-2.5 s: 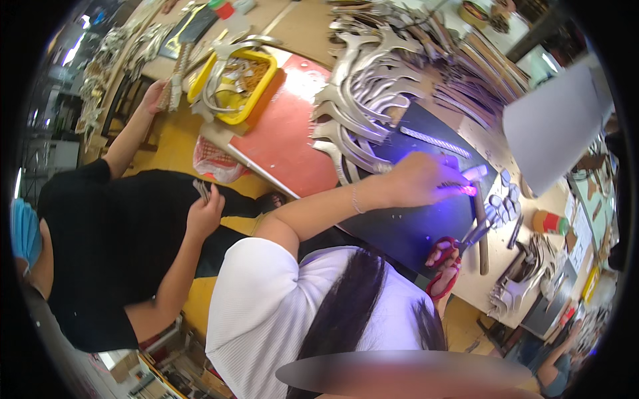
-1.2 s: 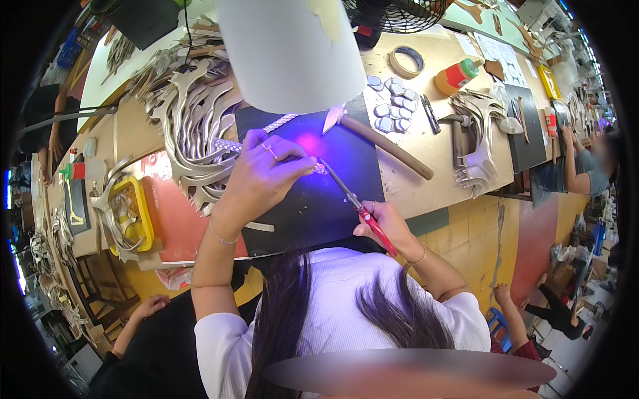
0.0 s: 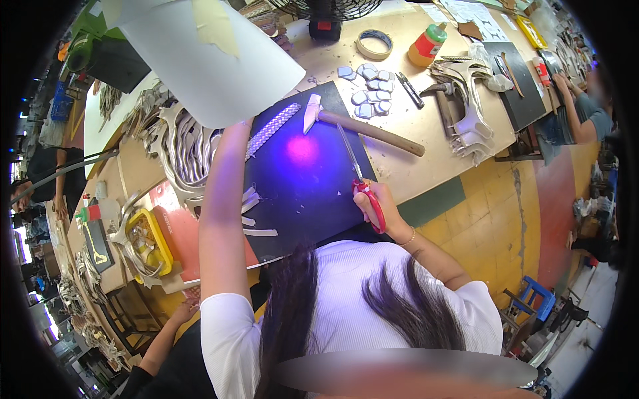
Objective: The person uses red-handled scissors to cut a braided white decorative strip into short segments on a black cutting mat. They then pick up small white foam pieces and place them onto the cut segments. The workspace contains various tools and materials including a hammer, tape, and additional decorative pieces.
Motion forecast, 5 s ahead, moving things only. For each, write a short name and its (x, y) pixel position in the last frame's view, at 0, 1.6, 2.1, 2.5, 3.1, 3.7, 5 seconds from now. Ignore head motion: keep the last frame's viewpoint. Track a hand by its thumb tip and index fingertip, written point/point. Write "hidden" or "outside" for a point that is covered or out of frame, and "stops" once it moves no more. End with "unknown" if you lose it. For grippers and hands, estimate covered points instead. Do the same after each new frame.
red-handled scissors: (361, 186) (361, 198) (360, 197) (364, 188) (365, 174) (332, 180) (344, 170)
braided white strip: hidden (270, 161) (270, 161) (279, 162) (262, 154) (301, 173) (296, 180)
left hand: (264, 76)/(258, 67) (302, 163)/(309, 141) (304, 163)/(309, 144) (312, 165)/(314, 153) (304, 157)/(303, 147) (296, 146)/(294, 131) (298, 150)/(300, 140)
right hand: (351, 194)/(360, 202) (348, 219)/(370, 213) (343, 214)/(368, 209) (343, 206)/(364, 201) (358, 189)/(370, 192) (323, 205)/(326, 185) (336, 189)/(345, 189)

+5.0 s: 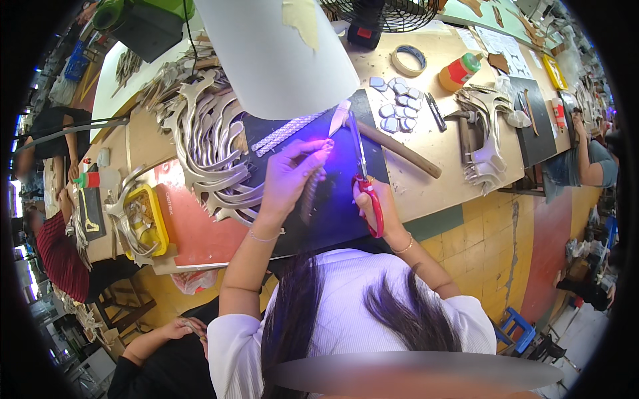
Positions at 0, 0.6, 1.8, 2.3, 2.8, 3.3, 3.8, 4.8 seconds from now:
red-handled scissors: (364, 181) (371, 216) (377, 193) (374, 195) (384, 191) (383, 189) (356, 182) (344, 179)
braided white strip: (315, 182) (293, 179) (271, 155) (298, 125) (290, 132) stops
left hand: (323, 153)/(325, 142) (323, 183)/(302, 166) (305, 159)/(294, 148) (301, 98)/(295, 89) (322, 63)/(325, 59) (314, 90)/(313, 75) (331, 156)/(325, 126) (323, 163)/(310, 128)
right hand: (356, 198)/(360, 199) (380, 247)/(365, 226) (378, 213)/(379, 214) (376, 205)/(371, 218) (382, 200)/(376, 212) (391, 199)/(372, 204) (365, 205)/(342, 190) (341, 206)/(327, 186)

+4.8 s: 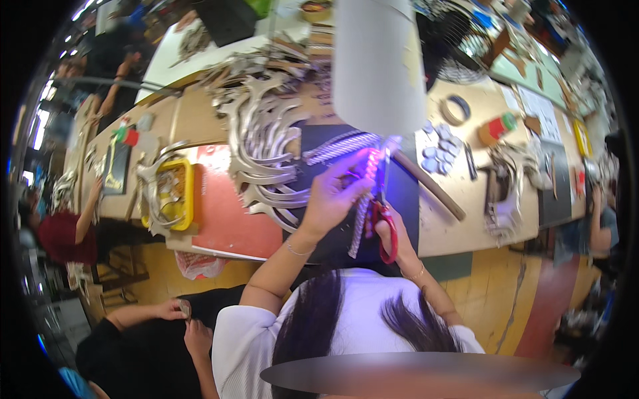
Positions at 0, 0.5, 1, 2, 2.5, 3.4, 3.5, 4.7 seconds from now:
red-handled scissors: (382, 203) (381, 204) (383, 206) (383, 205) (386, 208) (396, 229) (395, 229) (405, 218)
braided white strip: (364, 199) (362, 208) (363, 211) (359, 204) (366, 208) (335, 182) (334, 182) (341, 150)
left hand: (370, 184)/(365, 150) (372, 189)/(369, 155) (374, 193)/(373, 160) (370, 184)/(369, 155) (375, 184)/(372, 155) (360, 195)/(361, 187) (359, 195)/(360, 188) (351, 130)/(344, 116)
right hand: (377, 225)/(363, 206) (374, 226)/(366, 197) (375, 224)/(371, 215) (382, 224)/(367, 217) (376, 219)/(370, 214) (391, 255)/(391, 241) (389, 256)/(391, 241) (406, 230)/(401, 243)

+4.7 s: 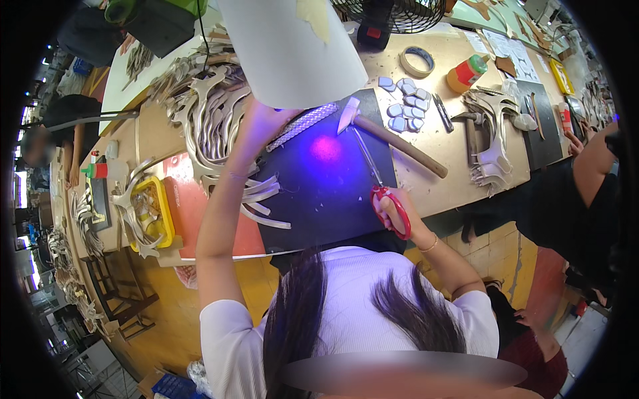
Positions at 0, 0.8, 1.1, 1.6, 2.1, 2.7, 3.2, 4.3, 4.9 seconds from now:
red-handled scissors: (380, 187) (379, 185) (378, 185) (365, 173) (364, 171) (369, 175) (377, 196) (386, 194) (368, 201)
braided white strip: hidden hidden (292, 116) (343, 171) (350, 179) (352, 180) (311, 162) (300, 124) (300, 128)
left hand: (303, 106)/(294, 93) (314, 60)/(310, 56) (306, 67)/(303, 61) (351, 146)/(347, 122) (356, 151)/(354, 133) (357, 153)/(356, 135) (342, 165)/(326, 146) (310, 108)/(300, 101) (315, 69)/(309, 63)
right hand: (382, 200)/(383, 212) (373, 191)/(376, 209) (370, 192)/(373, 208) (352, 193)/(352, 181) (352, 193)/(348, 174) (351, 185)/(356, 185) (371, 217)/(367, 204) (375, 211)/(384, 213) (358, 221)/(371, 221)

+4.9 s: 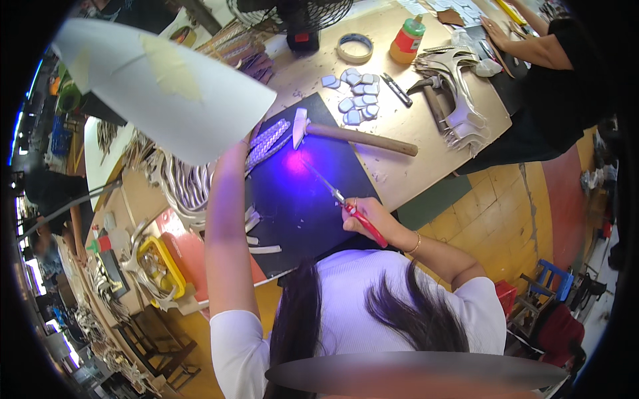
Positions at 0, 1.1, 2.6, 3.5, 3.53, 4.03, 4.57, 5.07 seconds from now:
red-handled scissors: (344, 203) (345, 188) (325, 177) (325, 177) (325, 176) (325, 174) (319, 187) (332, 186)
braided white strip: hidden hidden (303, 187) (305, 192) (305, 192) (270, 168) (254, 175) (248, 178)
left hand: (263, 91)/(256, 87) (243, 99)/(239, 86) (295, 154)/(288, 135) (297, 157)/(292, 144) (296, 157)/(291, 144) (271, 160)/(267, 144) (263, 175)/(256, 164) (270, 179)/(266, 163)
right hand: (338, 227)/(355, 222) (342, 205)/(346, 206) (318, 197)/(315, 184) (304, 193)/(330, 190) (304, 192)/(330, 190) (307, 192)/(328, 181) (310, 214)/(323, 187) (324, 210)/(331, 197)

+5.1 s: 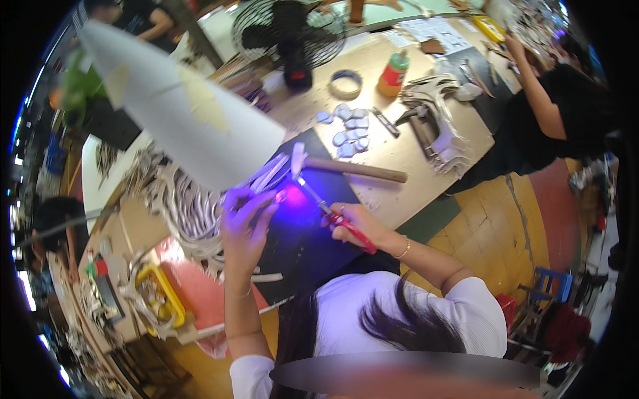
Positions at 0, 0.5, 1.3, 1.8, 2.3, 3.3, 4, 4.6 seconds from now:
red-handled scissors: (329, 214) (332, 224) (333, 232) (345, 211) (339, 213) (340, 204) (334, 202) (317, 207)
braided white strip: (252, 207) (248, 210) (241, 208) (230, 206) (261, 188) stops
pair of braided strips with tan backing: hidden hidden hidden hidden hidden hidden (265, 163) (297, 229)
left hand: (273, 208)/(270, 193) (282, 213)/(277, 204) (279, 221)/(283, 213) (259, 198)/(255, 189) (248, 125)/(242, 119) (235, 153)/(247, 136) (265, 168)/(262, 154) (288, 205)/(291, 202)
right hand: (324, 236)/(329, 225) (333, 251)/(328, 230) (334, 255)/(336, 239) (342, 226)/(346, 225) (338, 222)/(337, 231) (339, 208)/(338, 227) (336, 206)/(330, 228) (312, 225)/(309, 221)

